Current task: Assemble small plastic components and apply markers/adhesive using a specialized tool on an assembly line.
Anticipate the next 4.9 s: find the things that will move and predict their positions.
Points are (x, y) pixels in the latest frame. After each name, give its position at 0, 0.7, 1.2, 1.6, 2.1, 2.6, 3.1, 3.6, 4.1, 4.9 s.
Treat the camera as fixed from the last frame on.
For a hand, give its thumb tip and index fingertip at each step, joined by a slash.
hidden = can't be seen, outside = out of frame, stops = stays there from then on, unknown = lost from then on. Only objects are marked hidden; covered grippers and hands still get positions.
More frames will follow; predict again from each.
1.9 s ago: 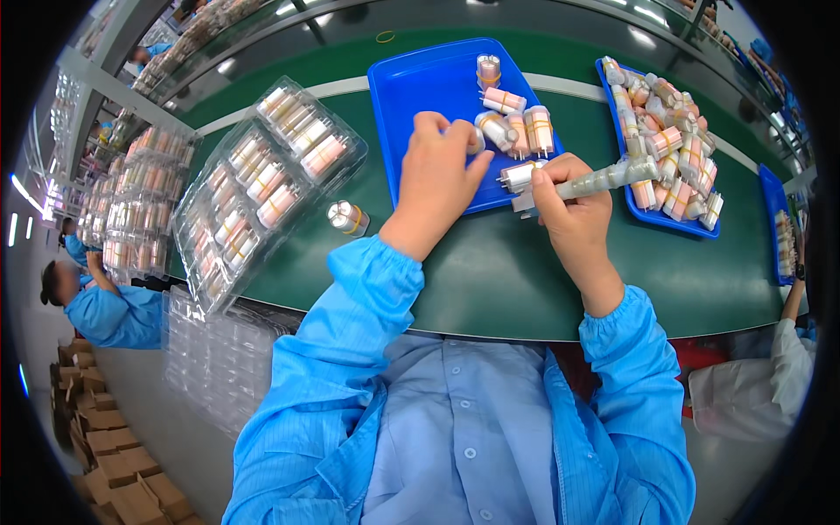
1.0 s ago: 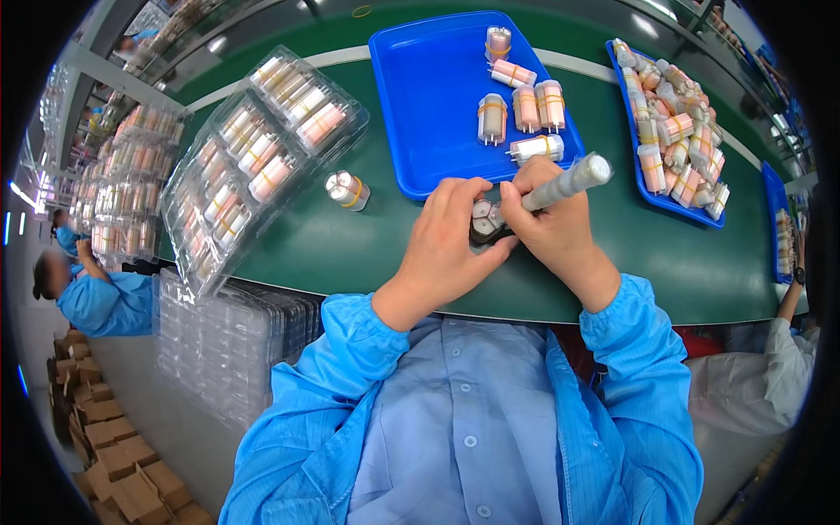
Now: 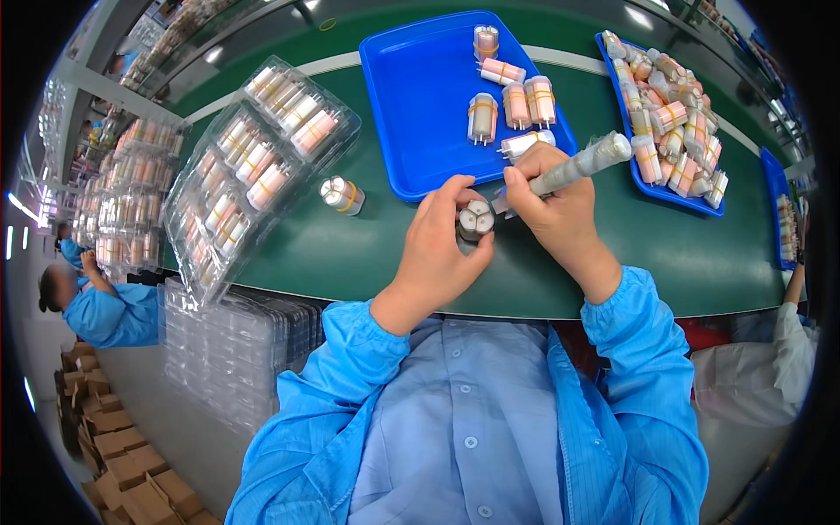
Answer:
tape-wrapped hand tool: (562, 175) (572, 170) (581, 172) (579, 168) (578, 177) (577, 183) (583, 163) (590, 169) (589, 162) (555, 181)
rubber-banded bundle of small tubes: (343, 196) (343, 196) (343, 196) (345, 190) (174, 188) hidden hidden hidden hidden hidden
rubber-banded bundle of small tubes: (475, 219) (472, 218) (342, 237) (344, 213) (178, 203) hidden hidden hidden hidden hidden
rubber-banded bundle of small tubes: (482, 118) (482, 118) (482, 118) (482, 118) (482, 118) (482, 118) (482, 118) (482, 118) (483, 113) (485, 210)
left hand: (481, 234)/(471, 177) (480, 238)/(462, 189) (352, 243)/(327, 212) (362, 203)/(336, 171) (188, 189)/(168, 177) (222, 163)/(212, 152) (283, 117)/(272, 102) (503, 147)/(474, 122) (483, 124)/(462, 107) (498, 224)/(490, 190)
right hand: (500, 178)/(516, 185) (504, 169)/(517, 176) (521, 162)/(530, 177) (531, 160)/(538, 175) (524, 170)/(534, 181) (524, 174)/(535, 184) (525, 154)/(537, 168) (537, 154)/(543, 167) (532, 149)/(542, 162) (504, 175)/(520, 185)

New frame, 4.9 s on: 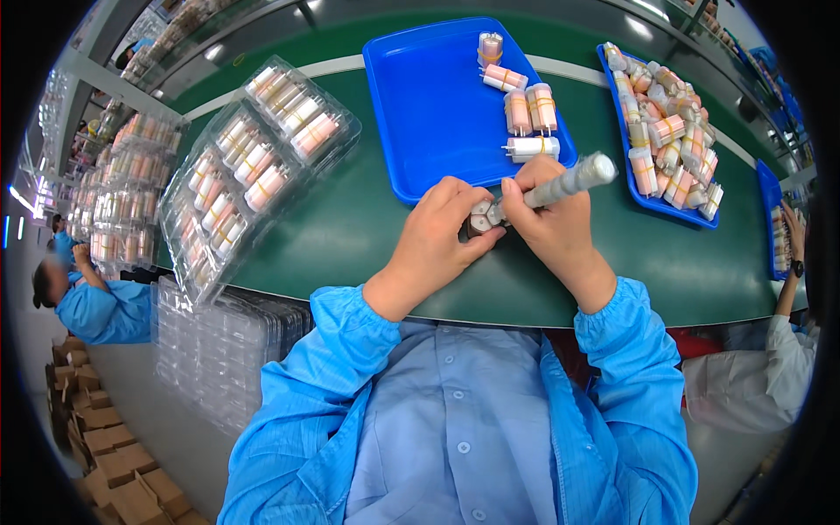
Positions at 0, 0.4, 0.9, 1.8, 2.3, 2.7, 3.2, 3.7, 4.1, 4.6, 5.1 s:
tape-wrapped hand tool: (553, 190) (566, 188) (543, 189) (531, 187) (644, 151) (631, 158) (626, 158) (557, 202) (548, 205) (562, 195) (543, 187)
rubber-banded bundle of small tubes: (483, 218) (479, 217) (477, 226) (468, 225) (320, 191) (326, 204) stops
rubber-banded bundle of small tubes: (533, 148) (533, 148) (533, 148) (533, 148) (533, 148) (533, 148) (508, 153) (478, 230) stops
left hand: (495, 232)/(488, 198) (487, 235)/(477, 179) (483, 243)/(480, 181) (476, 243)/(467, 189) (331, 193)/(312, 165) (488, 151)/(491, 126) (510, 170)/(506, 143) (494, 239)/(483, 207) (494, 241)/(476, 209) (479, 246)/(477, 190) (482, 241)/(472, 188)
right hand: (502, 184)/(518, 194) (507, 180)/(521, 190) (493, 190)/(508, 197) (482, 190)/(496, 197) (599, 120)/(594, 135) (579, 129)/(578, 147) (572, 134)/(573, 152) (496, 194)/(513, 206) (494, 198)/(512, 209) (501, 188)/(516, 201) (491, 190)/(508, 199)

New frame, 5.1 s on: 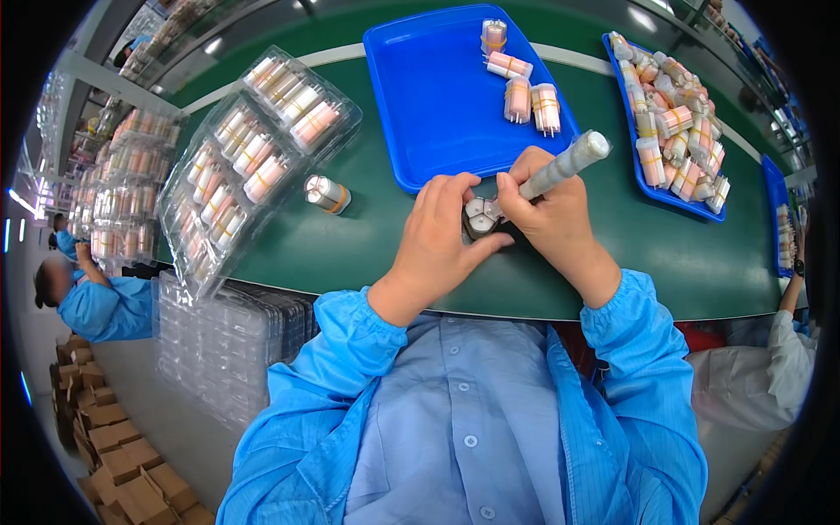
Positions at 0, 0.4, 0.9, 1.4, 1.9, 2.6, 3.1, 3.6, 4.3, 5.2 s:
tape-wrapped hand tool: (550, 176) (574, 169) (549, 181) (592, 161) (580, 182) (583, 186) (577, 188) (513, 208) (605, 170) (559, 188)
rubber-banded bundle of small tubes: (327, 194) (327, 194) (327, 194) (327, 194) (327, 194) (171, 242) hidden hidden hidden hidden
rubber-banded bundle of small tubes: (480, 217) (473, 213) (473, 217) (449, 226) (317, 224) (178, 255) hidden hidden hidden hidden
rubber-banded bundle of small tubes: (517, 100) (517, 100) (517, 100) (517, 100) (517, 100) (517, 100) (517, 100) (517, 100) (458, 176) (467, 218)
left hand: (488, 231)/(477, 176) (479, 233)/(474, 174) (481, 235)/(473, 176) (436, 232)/(435, 186) (336, 217)/(297, 190) (187, 244)/(169, 229) (206, 242)/(187, 231) (443, 104)/(433, 90) (468, 184)/(463, 153) (478, 230)/(469, 183)
right hand: (496, 179)/(514, 188) (512, 166)/(524, 181) (490, 181)/(504, 188) (532, 147)/(540, 164) (526, 169)/(538, 183) (529, 173)/(541, 185) (523, 176)/(535, 187) (480, 200)/(498, 202) (538, 156)/(551, 173) (492, 180)/(511, 195)

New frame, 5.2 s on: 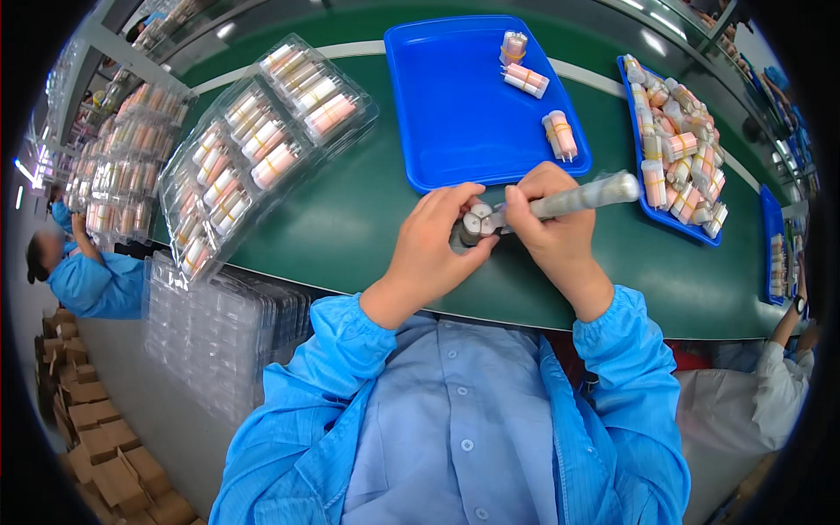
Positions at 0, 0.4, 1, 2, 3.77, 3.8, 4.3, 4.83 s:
tape-wrapped hand tool: (567, 202) (558, 199) (567, 198) (677, 167) (573, 192) (580, 188) (555, 200) (561, 199)
rubber-banded bundle of small tubes: (475, 223) (477, 226) (479, 229) (344, 176) (337, 178) stops
rubber-banded bundle of small tubes: (559, 135) (559, 135) (559, 135) (559, 135) (489, 220) (489, 218) (489, 226) (484, 227)
left hand: (484, 237)/(480, 190) (479, 246)/(477, 183) (483, 250)/(485, 186) (372, 172)/(355, 140) (496, 227)/(493, 187) (496, 230)/(492, 186) (492, 237)/(492, 183) (485, 248)/(493, 187)
right hand: (504, 189)/(521, 205) (499, 192)/(516, 203) (504, 191)/(519, 203) (641, 130)/(631, 143) (517, 181)/(531, 195) (519, 180)/(533, 194) (502, 192)/(519, 201) (505, 191)/(522, 202)

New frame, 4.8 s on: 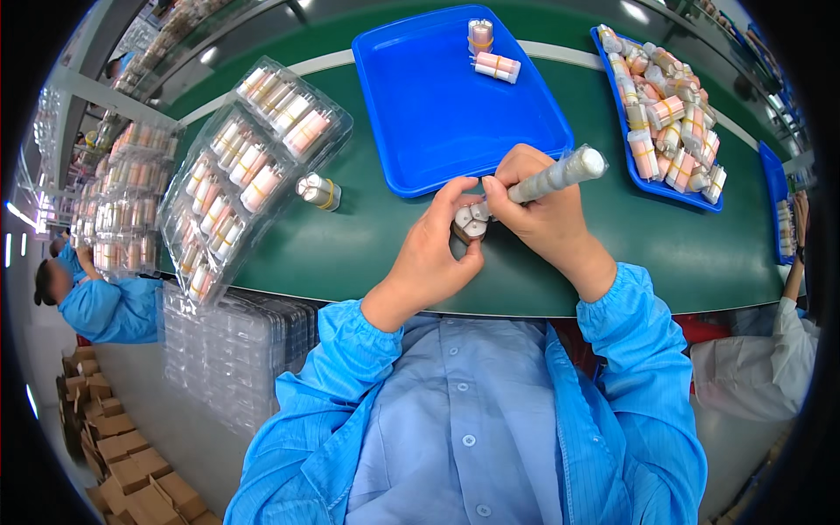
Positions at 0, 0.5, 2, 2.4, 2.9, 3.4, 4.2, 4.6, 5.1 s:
tape-wrapped hand tool: (542, 184) (576, 151) (557, 169) (539, 183) (524, 206) (502, 220) (579, 171) (562, 192) (537, 224)
rubber-banded bundle of small tubes: (497, 67) (497, 67) (497, 67) (497, 67) (508, 70) (460, 52) (450, 223) (426, 247) (456, 257)
rubber-banded bundle of small tubes: (480, 35) (480, 35) (480, 35) (480, 35) (480, 35) (480, 39) (465, 208) (454, 199) (454, 199)
left hand: (474, 242)/(473, 180) (464, 231)/(449, 183) (186, 200)/(181, 195) (198, 147)/(181, 132) (494, 77)/(509, 58) (475, 52)/(450, 25) (474, 230)/(460, 190) (454, 250)/(426, 215) (480, 262)/(460, 234)
right hand: (484, 183)/(502, 192) (510, 149)/(520, 165) (515, 168)/(527, 182) (485, 185)/(501, 194) (482, 191)/(502, 194) (474, 203)/(496, 203) (520, 158)/(533, 173) (495, 185)/(510, 199) (468, 222)/(491, 230)

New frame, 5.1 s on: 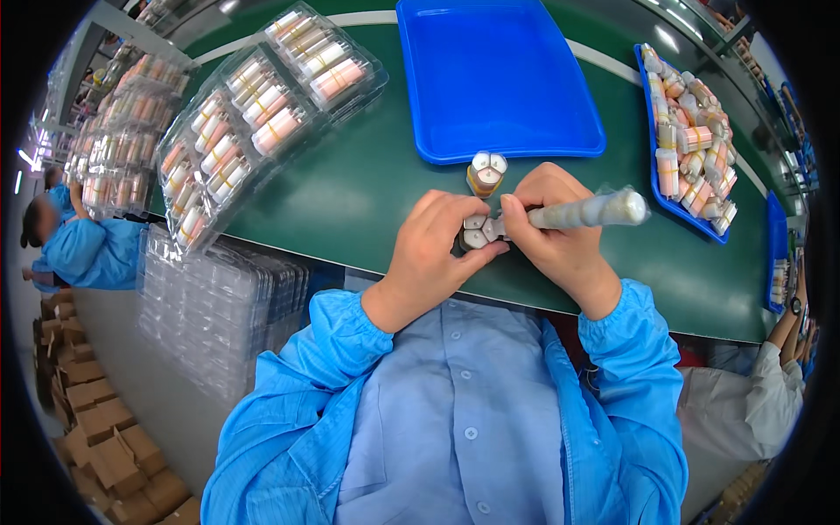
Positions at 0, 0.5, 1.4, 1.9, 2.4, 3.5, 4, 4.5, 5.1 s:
tape-wrapped hand tool: (568, 214) (585, 211) (568, 211) (612, 189) (601, 185) (574, 186) (595, 171) (569, 171) (572, 166)
rubber-banded bundle of small tubes: (478, 234) (478, 230) (482, 231) (347, 153) (179, 133) hidden hidden hidden hidden
rubber-banded bundle of small tubes: (486, 175) (486, 175) (486, 175) (486, 175) (486, 175) (499, 203) stops
left hand: (498, 244)/(486, 211) (484, 247)/(477, 187) (488, 253)/(483, 184) (348, 170)/(329, 128) (181, 142)/(170, 119) (508, 218)/(503, 181) (493, 219)/(491, 157) (499, 213)/(492, 150) (497, 220)/(504, 162)
right hand: (499, 199)/(521, 211) (506, 196)/(526, 208) (504, 195)/(520, 208) (564, 167)/(567, 180) (542, 165)/(551, 180) (519, 170)/(536, 184) (533, 159)/(547, 175) (517, 162)/(532, 175) (516, 159)/(529, 172)

